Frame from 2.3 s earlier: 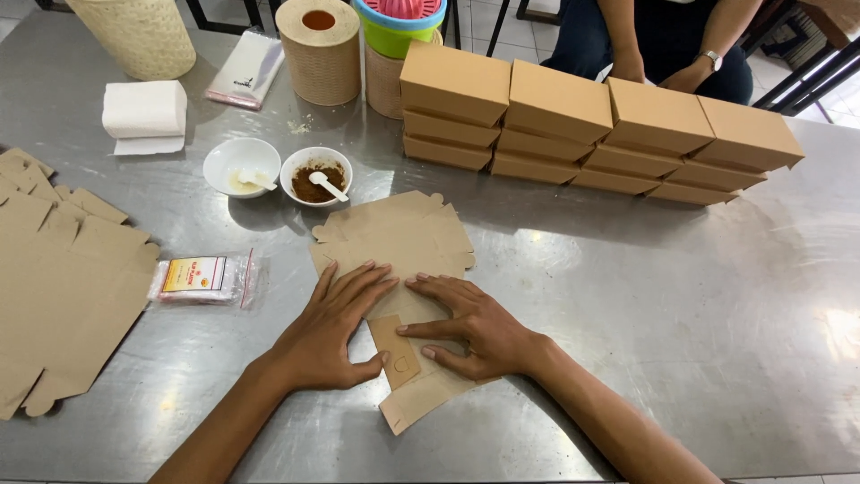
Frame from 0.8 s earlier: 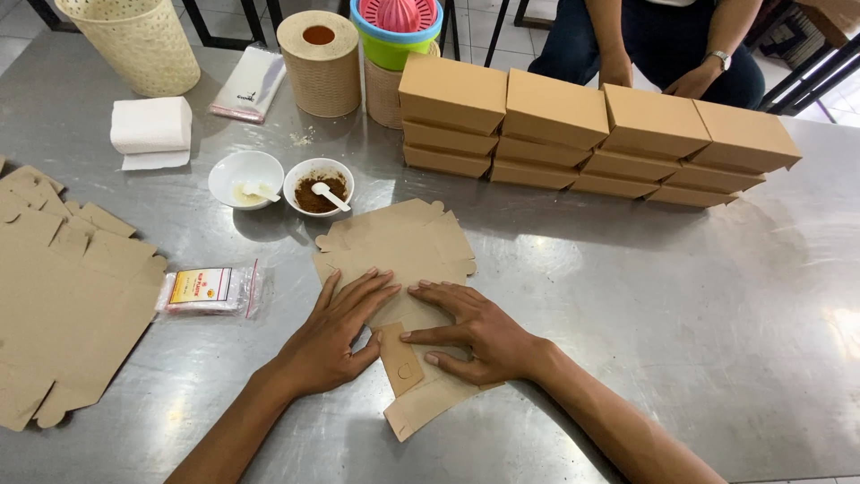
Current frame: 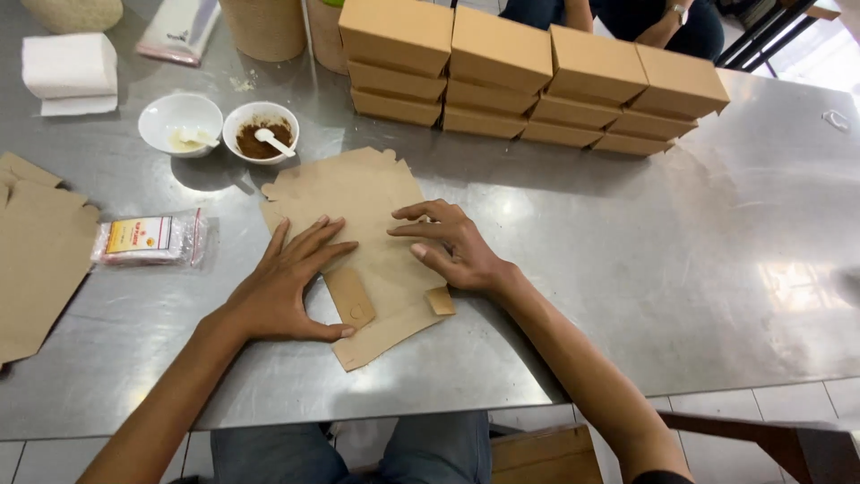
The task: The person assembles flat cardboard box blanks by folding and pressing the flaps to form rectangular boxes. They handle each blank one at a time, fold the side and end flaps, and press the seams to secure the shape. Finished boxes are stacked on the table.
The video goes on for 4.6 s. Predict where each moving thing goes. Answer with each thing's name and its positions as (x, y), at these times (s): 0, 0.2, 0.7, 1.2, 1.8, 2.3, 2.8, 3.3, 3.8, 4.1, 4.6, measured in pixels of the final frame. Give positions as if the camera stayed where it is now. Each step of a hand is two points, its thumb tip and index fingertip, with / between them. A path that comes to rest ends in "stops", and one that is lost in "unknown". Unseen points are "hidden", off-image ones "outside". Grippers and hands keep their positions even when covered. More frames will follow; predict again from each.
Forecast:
flat brown cardboard box blank: (372, 251) (369, 253) (378, 254) (375, 239) (391, 268) (390, 263) (389, 262) (392, 277) (392, 273) (391, 274) (387, 285)
left hand: (356, 340)/(357, 246) (351, 337)/(358, 252) (328, 301)/(318, 289) (308, 211)/(295, 188) (328, 234)/(318, 201) (348, 225)/(326, 188) (348, 228)/(329, 166) (420, 242)/(418, 205) (428, 245)/(424, 215) (427, 247)/(423, 215) (426, 266)/(421, 231)
right hand: (413, 244)/(388, 231) (460, 239)/(420, 230) (447, 258)/(439, 235) (454, 208)/(448, 207) (440, 230)/(434, 222) (451, 201)/(439, 167) (454, 208)/(445, 172) (472, 194)/(457, 179) (437, 233)/(440, 168) (436, 238)/(442, 160) (439, 255)/(441, 175)

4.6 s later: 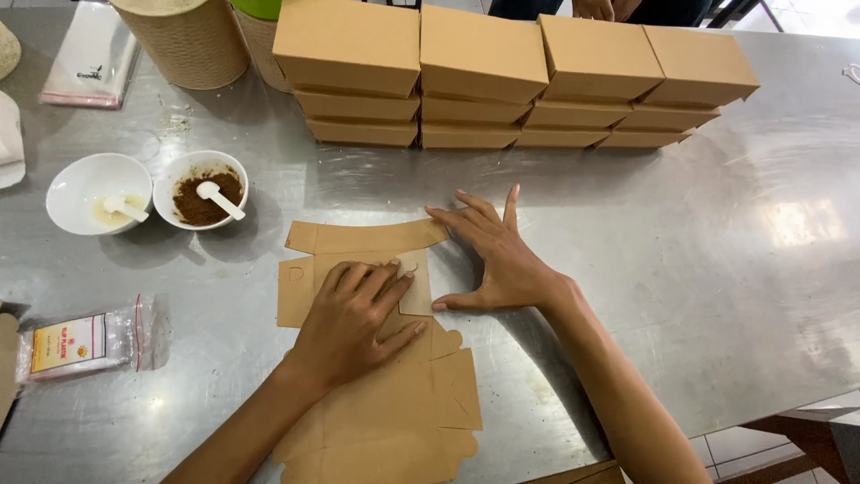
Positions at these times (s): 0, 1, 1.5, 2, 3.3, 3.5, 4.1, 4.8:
right hand: (433, 317)/(426, 215) (426, 266)/(429, 206) (428, 325)/(426, 211) (421, 274)/(429, 208) (420, 300)/(428, 216) (421, 276)/(431, 215) (423, 288)/(432, 211) (427, 297)/(429, 212)

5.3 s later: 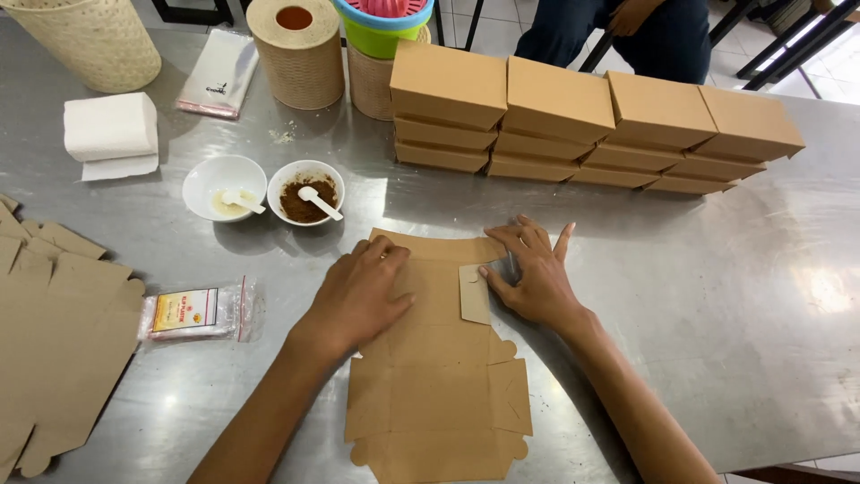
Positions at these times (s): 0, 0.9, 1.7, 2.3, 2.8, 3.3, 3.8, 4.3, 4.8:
left hand: (404, 297)/(406, 257) (377, 271)/(391, 226) (391, 276)/(391, 249) (391, 317)/(393, 263) (389, 293)/(392, 260) (389, 282)/(394, 244) (392, 316)/(402, 251) (387, 274)/(393, 249) (390, 288)/(395, 252)
right hand: (486, 273)/(486, 235) (446, 277)/(412, 252) (439, 283)/(412, 284) stops

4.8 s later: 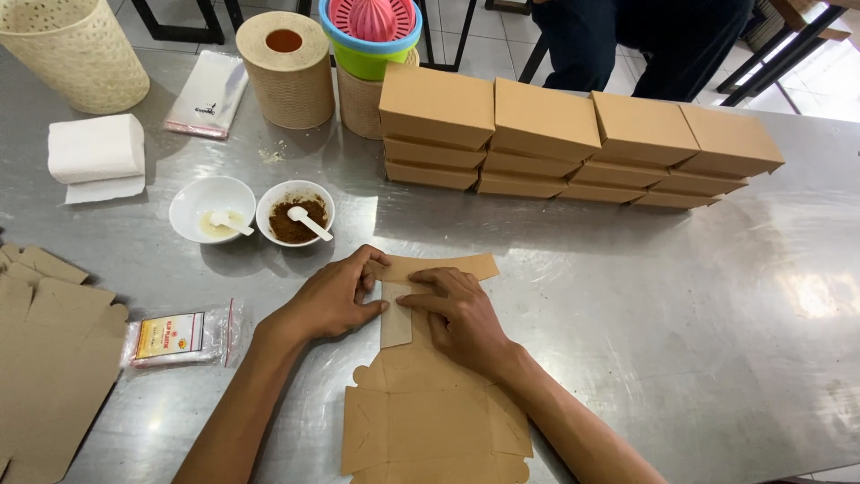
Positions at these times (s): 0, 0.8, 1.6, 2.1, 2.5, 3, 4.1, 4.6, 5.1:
flat brown cardboard box blank: (434, 374) (435, 372) (435, 374) (435, 373) (434, 374) (434, 374) (432, 377) (436, 373) (459, 294)
left hand: (380, 308)/(385, 271) (382, 323)/(387, 276) (378, 291)/(383, 263) (383, 328)/(387, 271) (383, 344)/(389, 274) (381, 315)/(388, 268) (380, 341)/(383, 275) (389, 329)/(387, 289) (321, 345)/(321, 336)
right hand: (429, 302)/(404, 303) (428, 301)/(404, 301) (428, 302)/(405, 304) (431, 302)/(405, 303) (429, 303)/(404, 303) (430, 302)/(405, 304) (452, 306)/(437, 273) (505, 322)/(500, 289) (593, 271)/(596, 270)

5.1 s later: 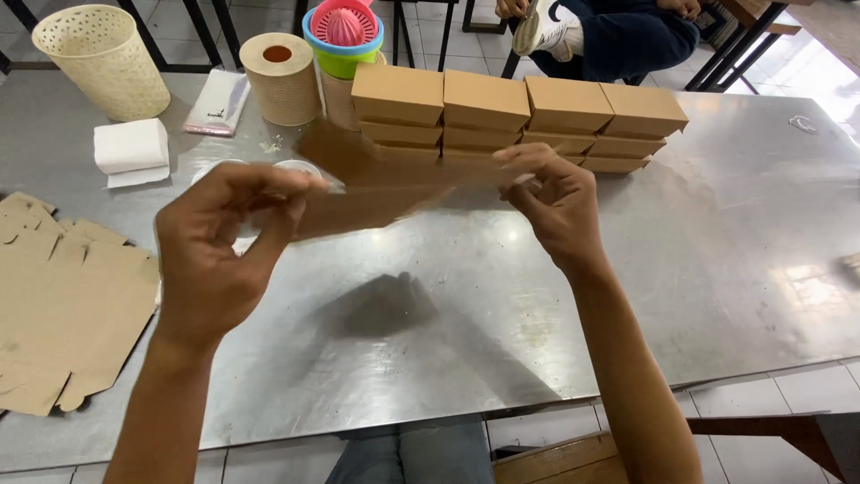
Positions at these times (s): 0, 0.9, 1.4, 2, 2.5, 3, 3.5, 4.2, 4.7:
flat brown cardboard box blank: (396, 186) (383, 334) (382, 333) (382, 333) (382, 333) (374, 334) stops
left hand: (303, 202)/(301, 187) (438, 381)/(436, 321) (440, 399)/(431, 333) (439, 393)/(428, 335) (363, 424)/(342, 383) (381, 421)/(351, 384) (371, 392)/(358, 348) (360, 369)/(358, 334) (408, 415)/(372, 338)
right hand: (502, 183)/(502, 179) (457, 336)/(441, 299) (447, 337)/(442, 270) (427, 314)/(425, 253) (461, 335)/(460, 281) (420, 354)/(414, 328) (405, 367)/(412, 328) (397, 376)/(412, 327) (416, 350)/(415, 320)

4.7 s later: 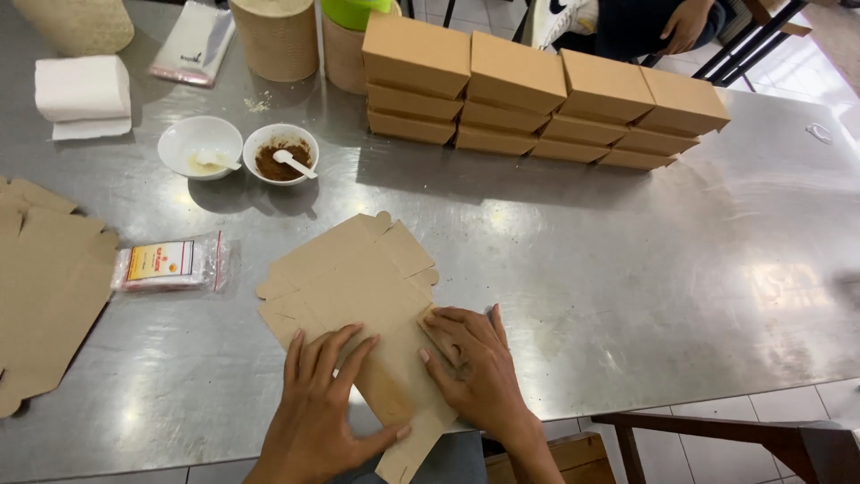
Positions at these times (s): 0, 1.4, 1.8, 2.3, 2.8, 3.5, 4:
flat brown cardboard box blank: (378, 329) (371, 311) (370, 309) (368, 315) stops
left hand: (412, 426)/(375, 338) (411, 297)/(409, 243) (411, 304)/(396, 203) (414, 306)/(402, 204) (409, 298)/(400, 206) stops
right hand: (424, 354)/(425, 320) (415, 279)/(408, 262) (418, 298)/(383, 216) (407, 294)/(385, 217) (397, 284)/(385, 216) (419, 302)/(389, 216) (412, 297)/(388, 218)

